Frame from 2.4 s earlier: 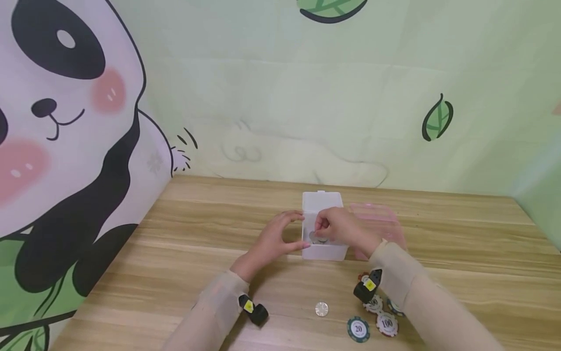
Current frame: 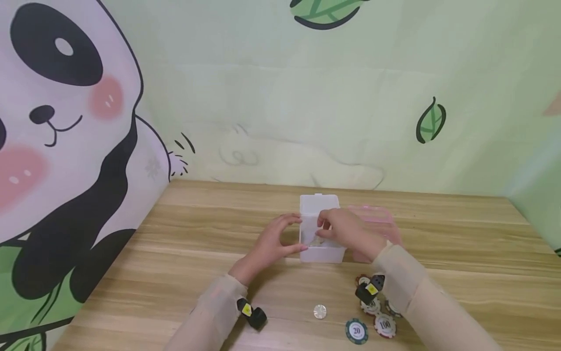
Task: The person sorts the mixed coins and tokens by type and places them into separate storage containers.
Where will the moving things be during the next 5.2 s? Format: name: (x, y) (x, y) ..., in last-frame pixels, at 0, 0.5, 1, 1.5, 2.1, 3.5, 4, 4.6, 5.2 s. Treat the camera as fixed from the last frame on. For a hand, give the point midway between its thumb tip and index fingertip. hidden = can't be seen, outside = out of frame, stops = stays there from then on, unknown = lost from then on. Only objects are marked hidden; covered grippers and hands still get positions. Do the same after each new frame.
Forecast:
silver coin: (320, 312) (320, 312) (320, 312) (320, 312) (320, 309) (320, 310) (320, 287) (319, 248) (317, 232)
right hand: (313, 227) (317, 235) (320, 265) (318, 295) (316, 299) (316, 298) (317, 279) (318, 243) (315, 228)

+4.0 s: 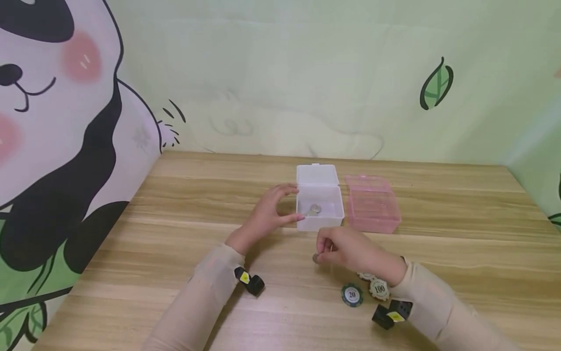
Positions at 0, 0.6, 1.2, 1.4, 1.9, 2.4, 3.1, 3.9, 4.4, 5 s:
silver coin: (316, 258) (315, 221) (314, 206) (313, 206) (311, 213) (311, 213) hidden hidden hidden hidden
left hand: (296, 202) (296, 202) (296, 202) (297, 202) (297, 203) (297, 202) (297, 202) (297, 202) (299, 202) (330, 230)
right hand: (313, 251) (315, 216) (312, 202) (309, 203) (308, 208) (310, 207) (310, 207) (307, 201) (320, 198) (340, 194)

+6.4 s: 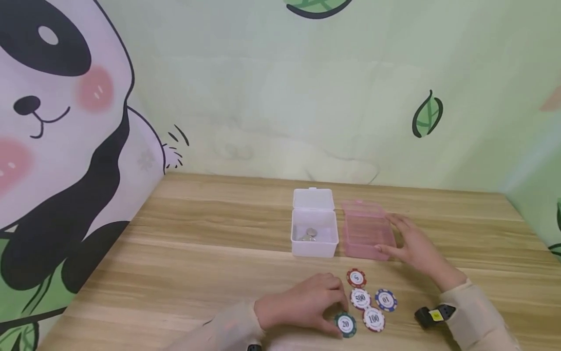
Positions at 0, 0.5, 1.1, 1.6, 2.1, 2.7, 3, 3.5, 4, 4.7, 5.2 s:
green 20 poker chip: (345, 325) (345, 325) (344, 320) (344, 310) (346, 285) (348, 247) (353, 235) (361, 232) (355, 237) stops
left hand: (335, 312) (336, 313) (336, 309) (336, 298) (337, 276) (338, 242) (342, 231) (350, 229) (348, 228) (349, 227) (354, 235)

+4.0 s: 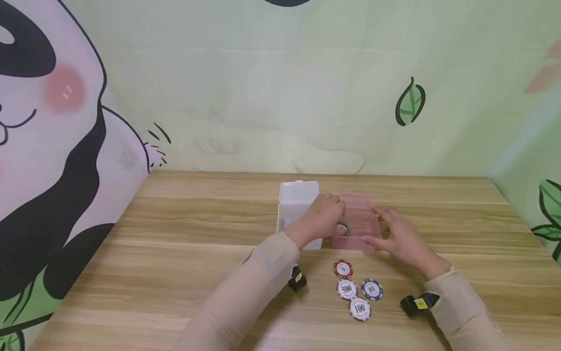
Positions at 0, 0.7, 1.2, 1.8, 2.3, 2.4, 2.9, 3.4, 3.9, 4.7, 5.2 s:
red 5 poker chip: (343, 269) (343, 269) (343, 269) (343, 269) (343, 269) (343, 269) (343, 269) (342, 271) (340, 273) (342, 266) (346, 242)
left hand: (335, 220) (336, 219) (340, 227) (335, 253) (331, 262) (331, 262) (333, 262) (332, 265) (329, 267) (332, 261) (335, 238)

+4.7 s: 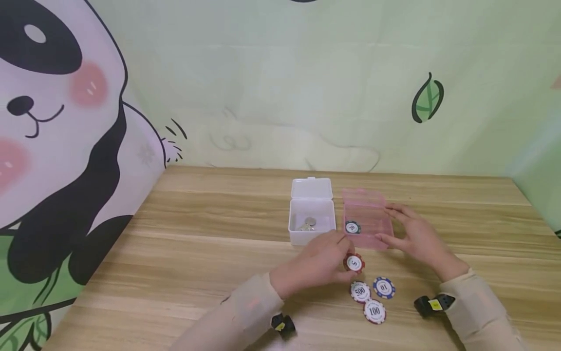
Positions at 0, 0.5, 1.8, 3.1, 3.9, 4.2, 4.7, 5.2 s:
red 5 poker chip: (354, 263) (359, 239) (363, 221) (363, 231) stops
left hand: (344, 258) (347, 235) (352, 218) (355, 216) (350, 236) (350, 254) (347, 263) (344, 265)

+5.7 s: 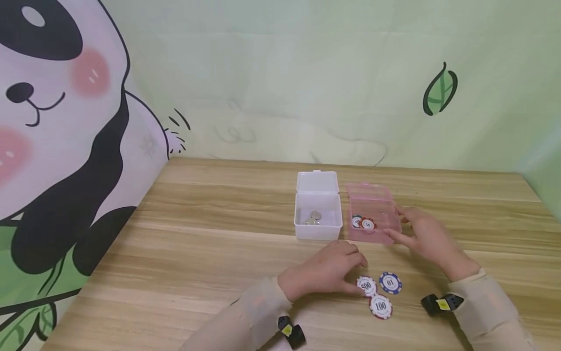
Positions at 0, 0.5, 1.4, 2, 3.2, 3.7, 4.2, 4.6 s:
white 500 poker chip: (366, 286) (366, 286) (363, 281) (360, 278) (356, 267) (359, 263) (361, 251) (364, 239)
white and red 100 poker chip: (380, 306) (380, 306) (377, 301) (374, 297) (369, 291) stops
left hand: (354, 271) (356, 280) (353, 274) (350, 270) (347, 260) (350, 257) (351, 243) (354, 233)

